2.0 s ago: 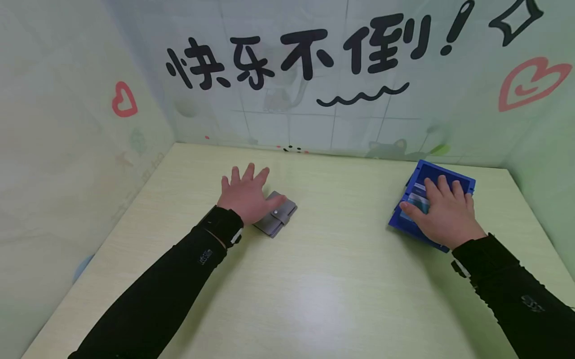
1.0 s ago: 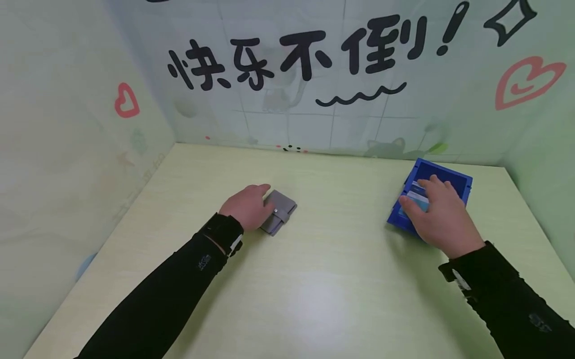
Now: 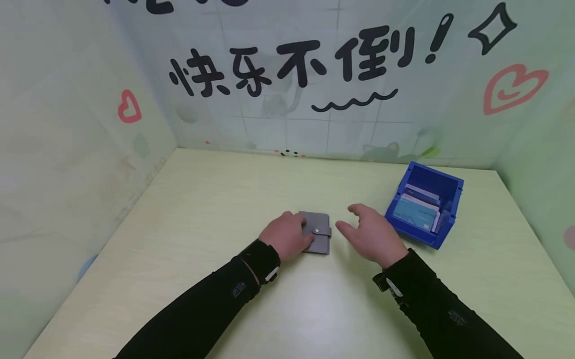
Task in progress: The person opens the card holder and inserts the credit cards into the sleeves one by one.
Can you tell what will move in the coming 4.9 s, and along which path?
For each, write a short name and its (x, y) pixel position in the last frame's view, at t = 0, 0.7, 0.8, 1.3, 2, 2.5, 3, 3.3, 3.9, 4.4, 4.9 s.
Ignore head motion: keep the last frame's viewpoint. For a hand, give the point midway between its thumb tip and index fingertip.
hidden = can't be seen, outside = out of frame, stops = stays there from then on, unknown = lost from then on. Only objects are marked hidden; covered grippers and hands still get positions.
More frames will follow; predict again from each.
gray card holder: (314, 232) (323, 243) stops
left hand: (303, 230) (309, 246) (311, 247) (314, 250) (316, 248) (315, 233) (309, 192) (305, 197) (314, 213) (319, 217) (318, 218)
right hand: (338, 214) (325, 243) (325, 244) (327, 243) (332, 239) (338, 223) (339, 229) (338, 228) (334, 232) (328, 229) (322, 226)

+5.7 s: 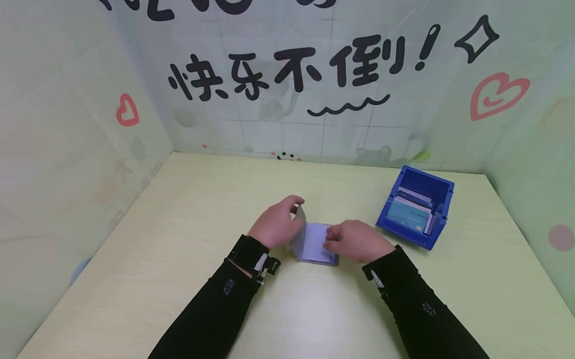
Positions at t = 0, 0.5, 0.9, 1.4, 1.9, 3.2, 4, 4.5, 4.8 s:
left hand: (298, 208) (290, 210) (288, 211) (293, 222) (297, 229) stops
right hand: (319, 242) (321, 241) (322, 243) (323, 242) (323, 243) (402, 193) (394, 211) stops

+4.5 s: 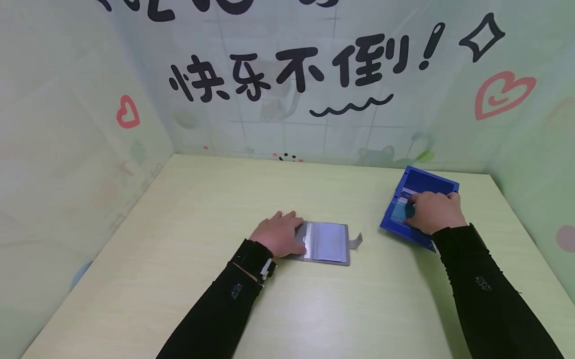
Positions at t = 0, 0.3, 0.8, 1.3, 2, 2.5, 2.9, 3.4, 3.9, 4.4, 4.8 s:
teal credit card: (405, 213) (405, 213) (405, 213) (405, 212) (405, 214) (410, 216) (411, 215) (414, 212) (406, 193) (348, 204) (333, 210)
right hand: (398, 211) (399, 210) (398, 212) (400, 213) (404, 214) (401, 214) (402, 212) (407, 203) (403, 188) (353, 194) (339, 200)

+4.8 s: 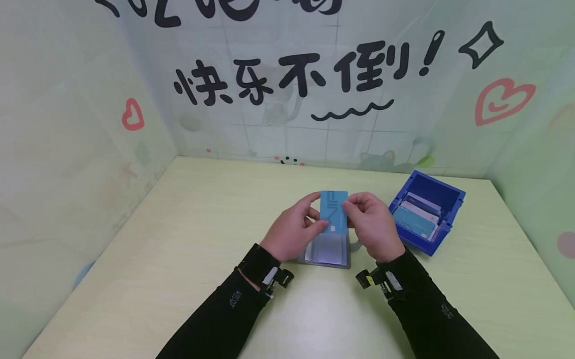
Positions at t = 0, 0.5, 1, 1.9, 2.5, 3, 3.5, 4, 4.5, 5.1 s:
teal credit card: (334, 212) (324, 212) (304, 221) (305, 237) (307, 239) (310, 239) (314, 243) (321, 244) (326, 246) (329, 246)
left hand: (319, 206) (312, 203) (297, 208) (299, 223) (301, 226) (303, 228) (307, 232) (310, 234) (312, 234) (315, 236)
right hand: (340, 203) (334, 209) (332, 236) (331, 245) stops

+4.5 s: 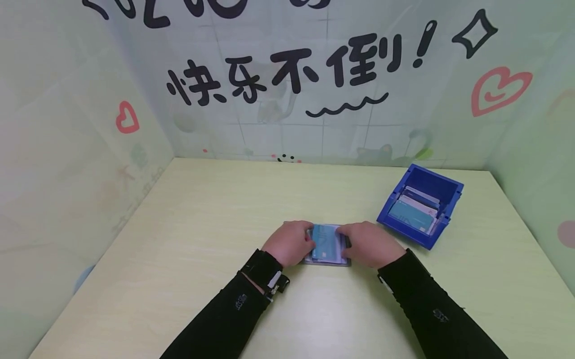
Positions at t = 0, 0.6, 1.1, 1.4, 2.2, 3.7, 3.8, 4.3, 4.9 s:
teal credit card: (323, 243) (327, 244) (328, 243) (329, 244) (329, 244) (324, 239) (323, 237) (315, 232) (305, 235)
left hand: (310, 232) (313, 234) (317, 245) (318, 246) (318, 247) (321, 250) (320, 250) (307, 242) (297, 222)
right hand: (333, 240) (332, 241) (332, 238) (331, 238) (330, 236) (326, 230) (327, 231) (329, 249) (329, 249)

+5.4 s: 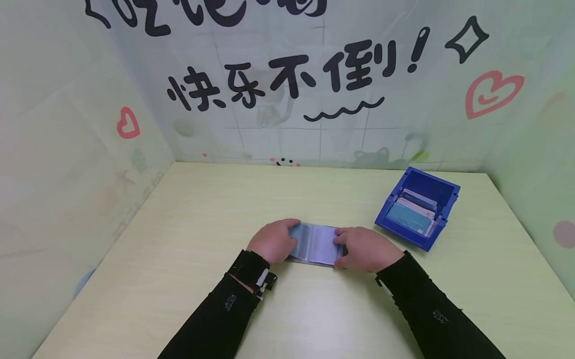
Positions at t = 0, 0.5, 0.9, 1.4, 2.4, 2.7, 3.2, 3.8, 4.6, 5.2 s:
teal credit card: (409, 218) (409, 218) (405, 216) (401, 214) (401, 215) (403, 214) (409, 210) (369, 202) (326, 230) (323, 239)
left hand: (294, 228) (292, 232) (296, 238) stops
right hand: (328, 252) (328, 252) (362, 213) (400, 213) (407, 213) (408, 208) (407, 202) (370, 193) (327, 219) (321, 227)

